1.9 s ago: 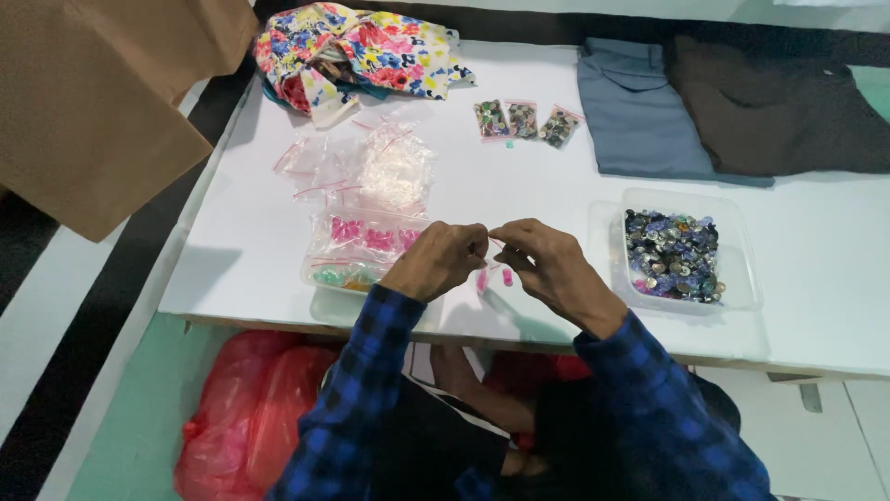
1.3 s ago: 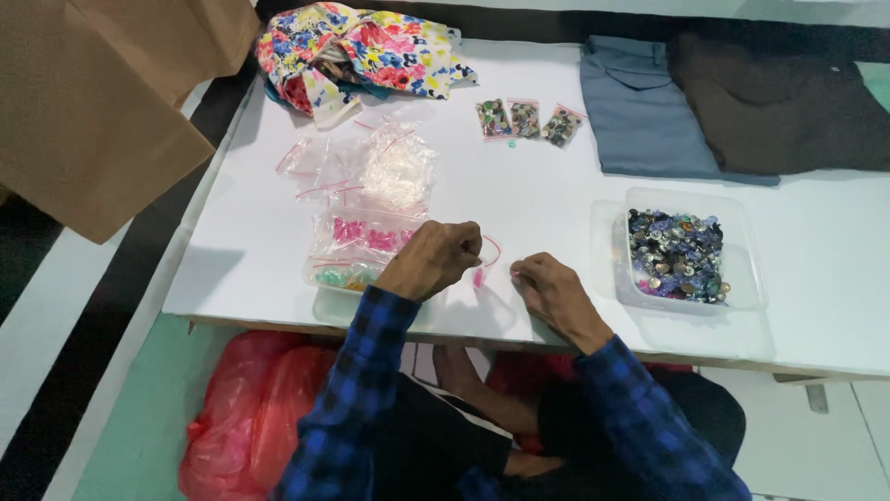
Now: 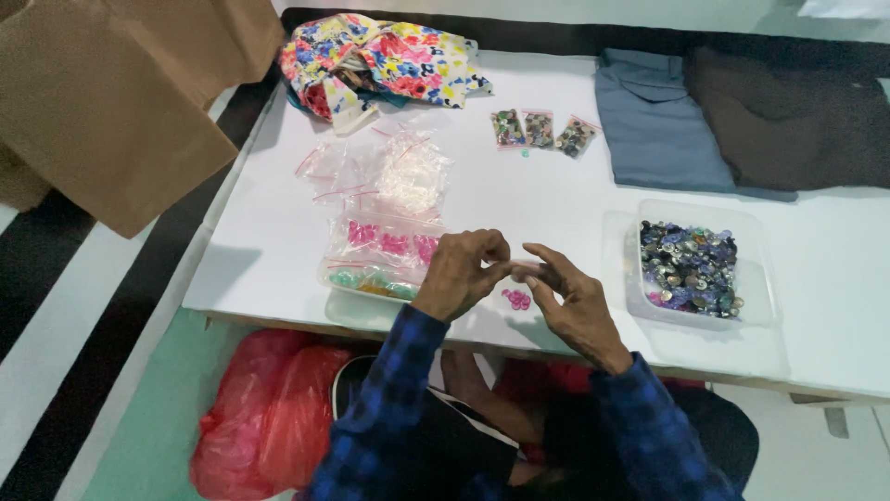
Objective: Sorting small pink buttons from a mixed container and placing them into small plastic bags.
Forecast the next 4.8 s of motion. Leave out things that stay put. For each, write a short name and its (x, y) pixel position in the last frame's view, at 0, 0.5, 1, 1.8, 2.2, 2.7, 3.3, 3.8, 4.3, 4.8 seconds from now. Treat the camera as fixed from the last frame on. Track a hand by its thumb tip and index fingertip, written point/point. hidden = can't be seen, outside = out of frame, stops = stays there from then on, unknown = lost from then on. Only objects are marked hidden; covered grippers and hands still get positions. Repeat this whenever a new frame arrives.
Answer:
small zip bag of pink buttons: (517, 285) (528, 288) (444, 239) hidden hidden hidden hidden hidden hidden hidden
left hand: (515, 268)/(509, 262) (515, 277)/(509, 278) (401, 269)/(386, 271) (406, 265)/(389, 260) (407, 266)/(394, 256) (399, 267)/(390, 256) (386, 261)/(382, 255) (387, 264)/(382, 254) (397, 267)/(390, 261) (396, 268)/(389, 263)
right hand: (527, 283)/(521, 243) (517, 305)/(514, 281) (446, 238)/(448, 225) (411, 241)/(395, 228) (416, 252)/(397, 236) (423, 257)/(399, 243) (423, 256)/(401, 245) (422, 255)/(403, 244) (402, 267)/(399, 253) (402, 265)/(399, 250)

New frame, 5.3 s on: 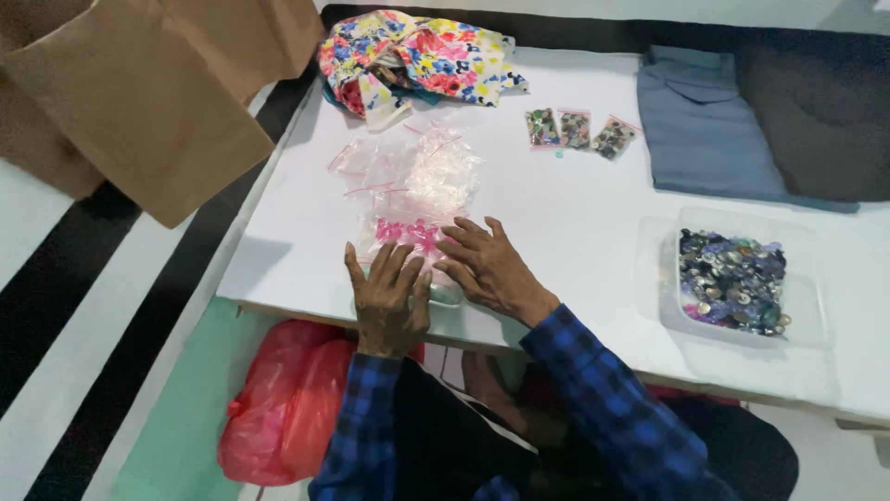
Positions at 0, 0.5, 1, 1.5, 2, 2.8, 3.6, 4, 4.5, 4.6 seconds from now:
small pink button: hidden hidden hidden hidden hidden hidden (699, 271) (709, 258) (557, 279) (555, 283)
small pink button: hidden hidden hidden hidden hidden hidden (746, 271) (754, 264) (576, 287) (570, 286)
left hand: (430, 271)/(424, 259) (580, 282)/(583, 268) (683, 290)/(712, 277) (691, 286)/(701, 278) (682, 292)/(681, 293) (696, 289)/(700, 291) (728, 278)/(731, 265) (725, 268)/(720, 254) (571, 282)/(560, 275) (569, 287)/(556, 282)
right hand: (438, 266)/(437, 248) (629, 234)/(624, 224) (732, 309)/(703, 306) (706, 310)/(706, 298) (735, 303)/(724, 294) (767, 277)/(760, 261) (753, 273)/(762, 247) (759, 262)/(769, 246) (578, 287)/(580, 278) (572, 286)/(577, 278)

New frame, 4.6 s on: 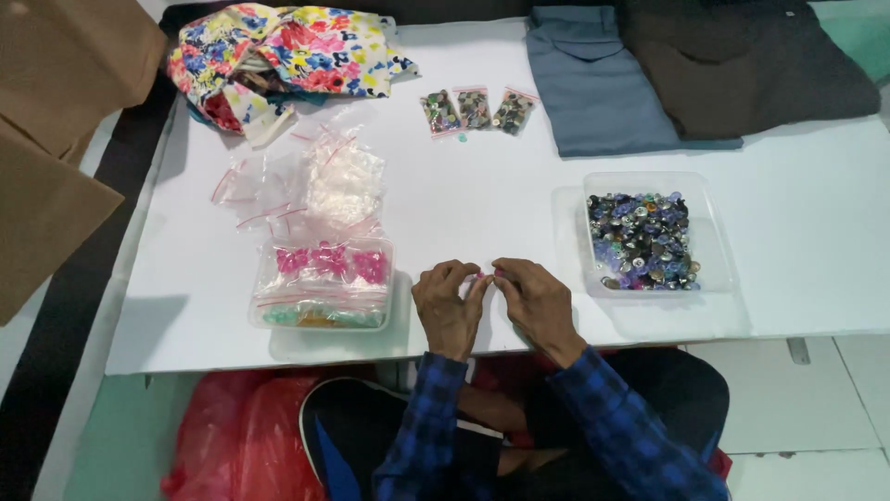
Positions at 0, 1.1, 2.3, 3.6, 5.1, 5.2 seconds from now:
left hand: (493, 277)/(479, 275) (606, 267)/(613, 265) (624, 257)/(624, 264) (601, 244)/(615, 231) stops
right hand: (495, 277)/(498, 267) (650, 288)/(631, 295) (658, 250)/(650, 245) (611, 265)/(612, 256) (637, 242)/(628, 229) (634, 255)/(627, 243)

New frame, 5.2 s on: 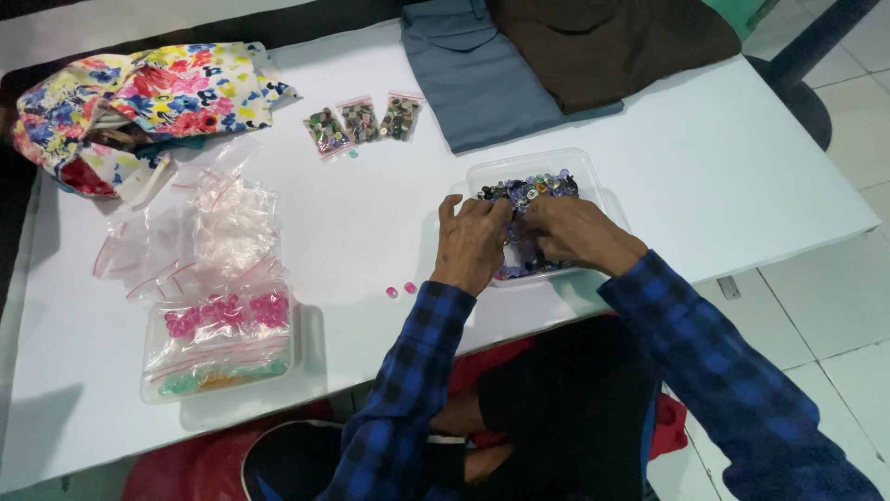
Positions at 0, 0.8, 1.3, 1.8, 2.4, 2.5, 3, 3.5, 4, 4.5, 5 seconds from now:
bunch of pink buttons: hidden (515, 220) (403, 313) (381, 319) (385, 315) (389, 314) (393, 314) stops
left hand: (498, 237)/(503, 224) (514, 228)/(509, 217) (418, 308)/(413, 309) (401, 318)/(390, 313) (399, 319)/(390, 297) (399, 322)/(385, 296) (468, 270)/(473, 256) (490, 248)/(499, 239) (496, 248)/(498, 237) (502, 242)/(505, 238) (500, 237)/(499, 235)
right hand: (534, 241)/(527, 230) (520, 224)/(511, 213) (422, 311)/(419, 309) (402, 316)/(397, 299) (405, 316)/(396, 292) (407, 319)/(401, 289) (509, 264)/(504, 258) (512, 257)/(505, 258) (508, 237)/(508, 232) (538, 259)/(520, 279) (548, 268)/(532, 275)

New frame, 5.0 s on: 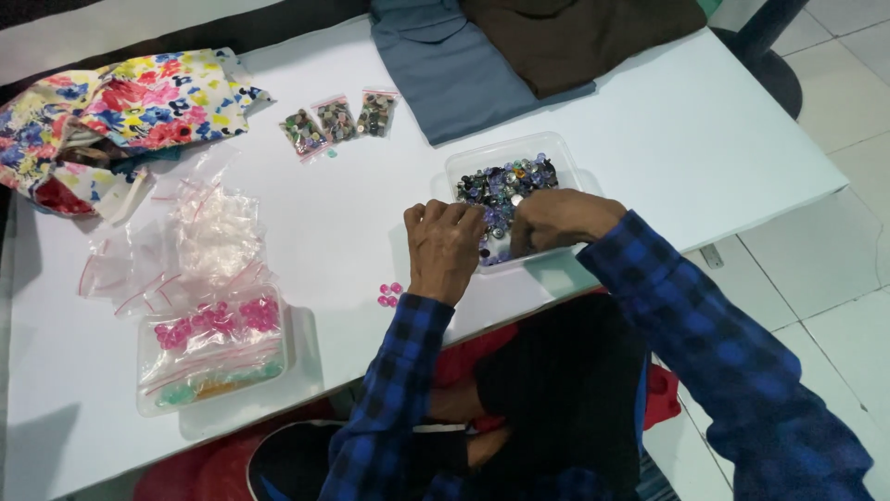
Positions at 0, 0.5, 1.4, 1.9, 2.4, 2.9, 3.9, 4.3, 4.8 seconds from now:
small pink button: hidden hidden hidden hidden hidden hidden (499, 200) (496, 200) (446, 228)
small pink button: hidden hidden hidden hidden hidden hidden (514, 192) (509, 193) (454, 223)
left hand: (482, 220)/(482, 218) (479, 216)/(481, 215) (482, 218)/(486, 213) (480, 219)/(482, 214) (482, 220)/(484, 214) (478, 226)/(483, 221) (508, 205)/(497, 189) (507, 206)/(498, 187) (458, 233)/(449, 218)
right hand: (532, 247)/(517, 255) (521, 225)/(511, 224) (521, 235)/(511, 239) (510, 242)/(511, 240) (507, 230)/(503, 227) (515, 235)/(504, 242) (518, 189)/(515, 187) (518, 191)/(514, 186) (457, 220)/(453, 207)

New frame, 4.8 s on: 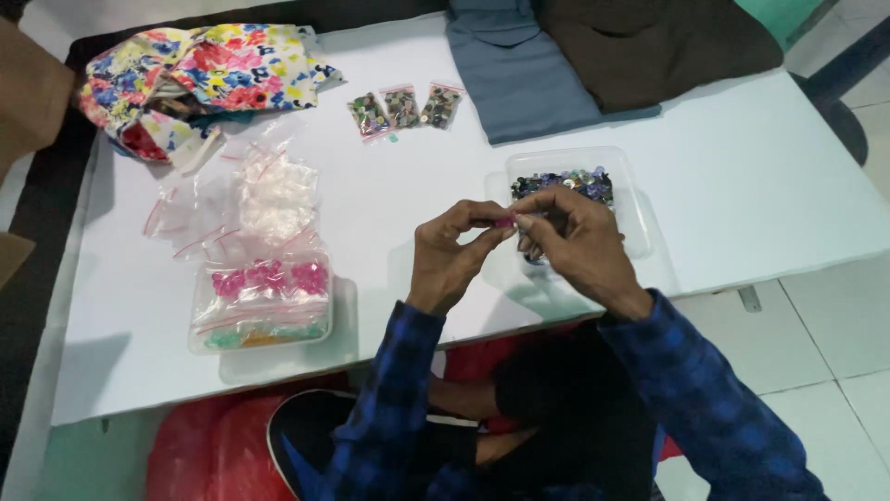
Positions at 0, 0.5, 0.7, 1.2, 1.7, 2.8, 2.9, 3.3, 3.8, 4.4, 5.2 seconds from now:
small pink button: (502, 223) (417, 298) (418, 297) hidden hidden hidden hidden hidden hidden hidden hidden
small pink button: (512, 218) (444, 296) (439, 294) hidden hidden hidden hidden hidden hidden hidden hidden
left hand: (513, 230)/(506, 214) (425, 305)/(420, 300) (427, 301)/(420, 293) (421, 302)/(406, 266) (423, 298)/(415, 266) stops
right hand: (516, 216)/(514, 203) (447, 301)/(445, 297) (443, 296)/(442, 294) (434, 302)/(427, 260) (434, 294)/(428, 270) (436, 294)/(432, 268) (439, 289)/(434, 268) (442, 284)/(433, 268) (440, 287)/(431, 270) stops

